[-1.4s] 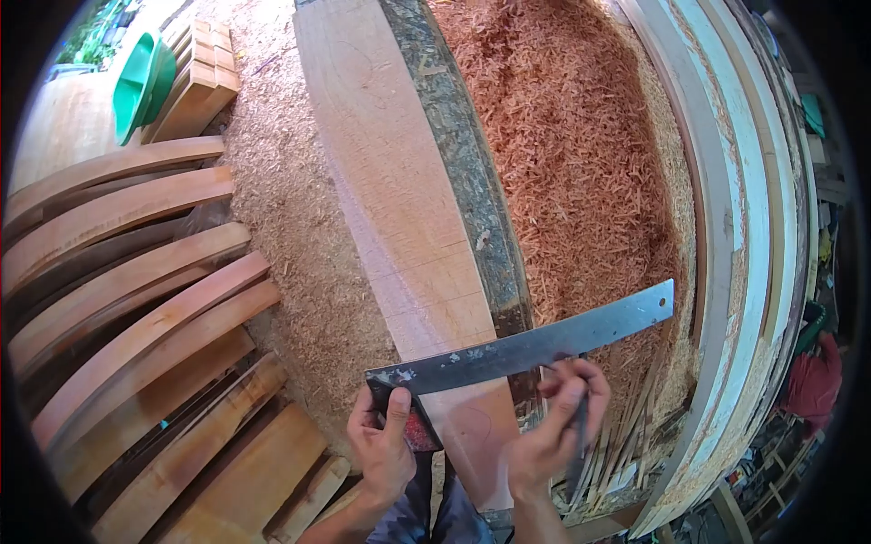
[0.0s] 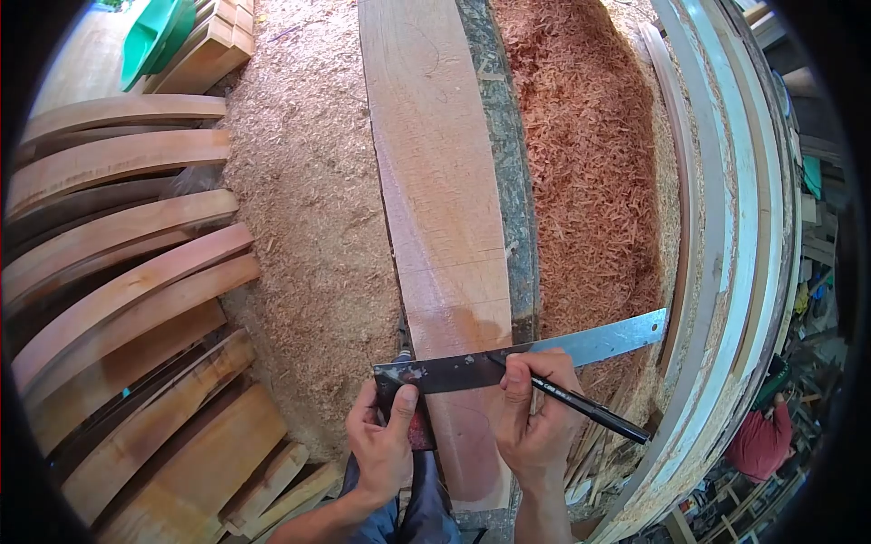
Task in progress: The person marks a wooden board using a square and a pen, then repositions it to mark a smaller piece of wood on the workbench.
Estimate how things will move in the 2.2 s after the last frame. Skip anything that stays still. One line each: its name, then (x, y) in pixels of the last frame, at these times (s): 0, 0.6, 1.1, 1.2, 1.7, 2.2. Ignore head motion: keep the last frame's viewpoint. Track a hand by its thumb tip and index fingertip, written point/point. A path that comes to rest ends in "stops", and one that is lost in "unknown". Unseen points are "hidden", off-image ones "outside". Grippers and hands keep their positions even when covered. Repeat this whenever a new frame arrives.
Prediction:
metal try square: (490, 367) (516, 380) (517, 423) (515, 431) (505, 465) (497, 543)
black pen: (578, 404) (568, 417) (551, 457) (548, 465) (534, 505) outside
left hand: (407, 386)/(408, 382) (411, 394)/(412, 384) (423, 415)/(422, 403) (425, 420)/(423, 407) (437, 445)/(419, 431) outside/(424, 507)
right hand: (506, 367)/(516, 367) (550, 394)/(564, 364) (543, 449)/(560, 426) (541, 455)/(559, 435) (536, 494)/(551, 477) outside

